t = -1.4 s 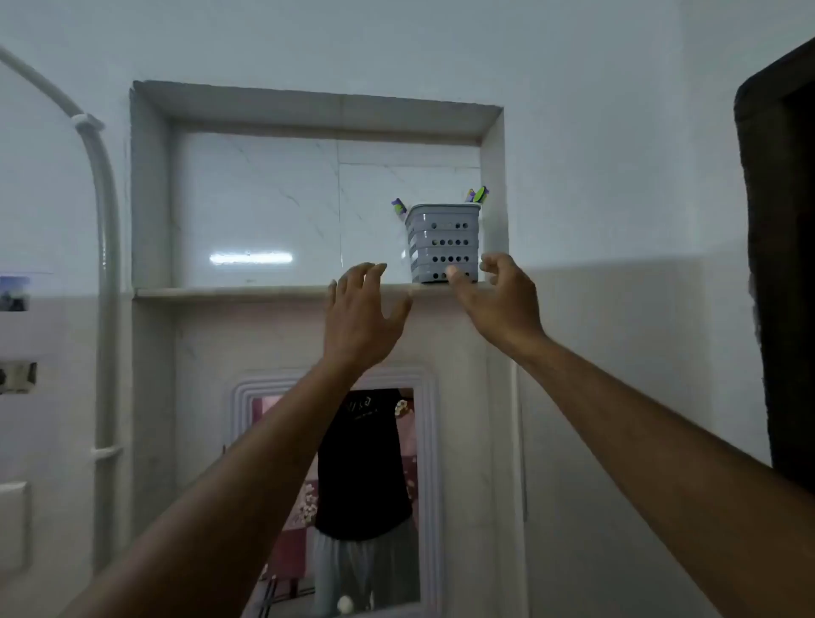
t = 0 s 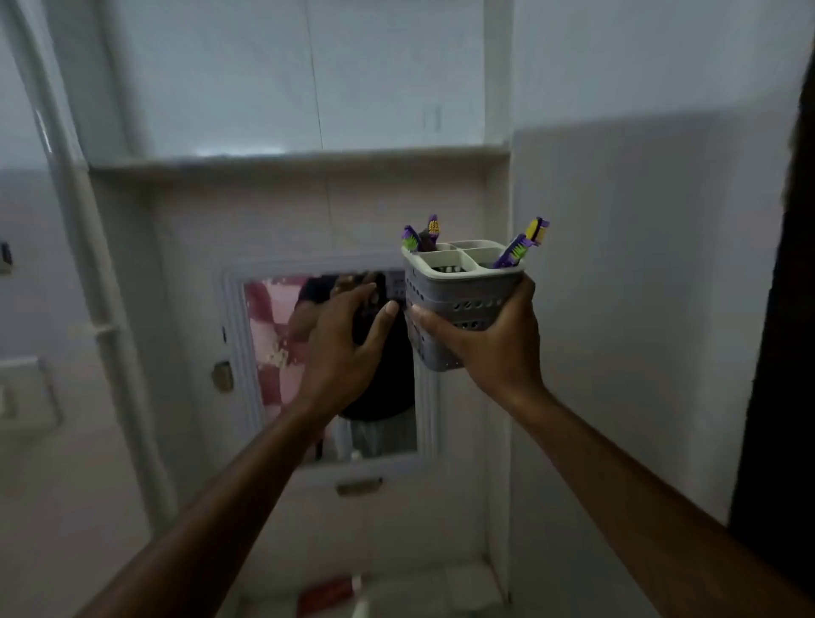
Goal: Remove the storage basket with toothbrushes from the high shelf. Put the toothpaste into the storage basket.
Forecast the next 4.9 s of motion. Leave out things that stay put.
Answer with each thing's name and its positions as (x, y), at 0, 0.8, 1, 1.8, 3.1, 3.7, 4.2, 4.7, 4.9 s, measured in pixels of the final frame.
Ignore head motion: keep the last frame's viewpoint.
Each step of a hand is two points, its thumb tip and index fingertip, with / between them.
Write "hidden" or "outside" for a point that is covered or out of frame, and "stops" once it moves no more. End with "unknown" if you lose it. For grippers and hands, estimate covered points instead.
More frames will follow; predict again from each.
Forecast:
gray perforated toothbrush basket: (463, 303) outside outside outside stops
flattened red toothpaste tube: hidden outside outside outside (443, 608) stops
red toothpaste tube with white cap: hidden (328, 601) (328, 601) (328, 601) (328, 601) (332, 595) (338, 610) (353, 568) (392, 584)
left hand: (391, 308)/(377, 287) outside outside outside (415, 583)/(417, 572) (328, 612)/(325, 596) outside/(318, 596) (350, 560)/(341, 540) (386, 574)/(381, 551)
right hand: (417, 311)/(496, 265) outside/(481, 605) outside outside outside outside outside stops

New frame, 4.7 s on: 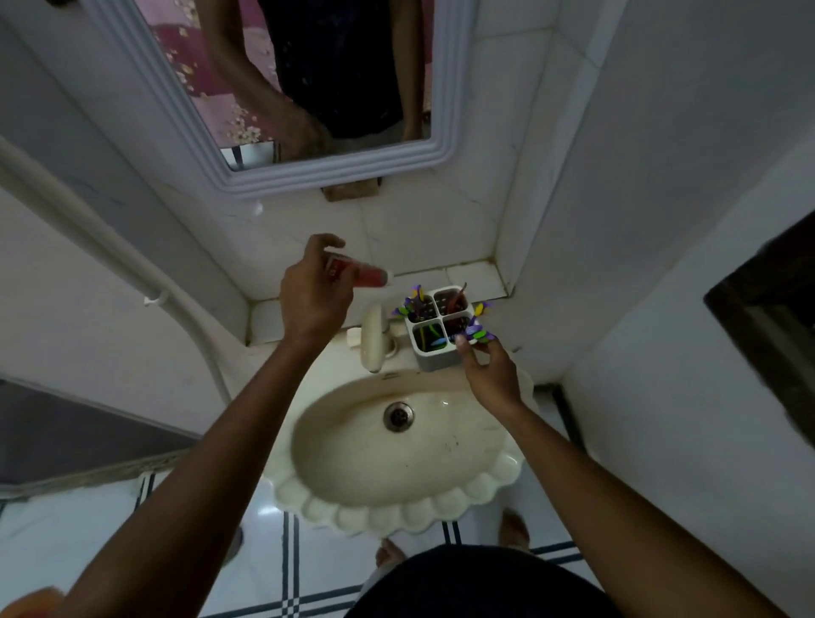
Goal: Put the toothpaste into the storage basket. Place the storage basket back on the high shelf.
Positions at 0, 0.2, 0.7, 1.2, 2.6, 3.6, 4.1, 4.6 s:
red toothpaste tube with white cap: (358, 273) (406, 288) (432, 341) (433, 343) (433, 343) hidden hidden hidden
left hand: (354, 266)/(339, 246) (400, 279)/(392, 257) (422, 335)/(421, 309) (413, 312)/(411, 306) unknown
right hand: (460, 335)/(466, 338) (462, 335)/(466, 341) (462, 335)/(467, 340) (426, 369)/(478, 332) unknown

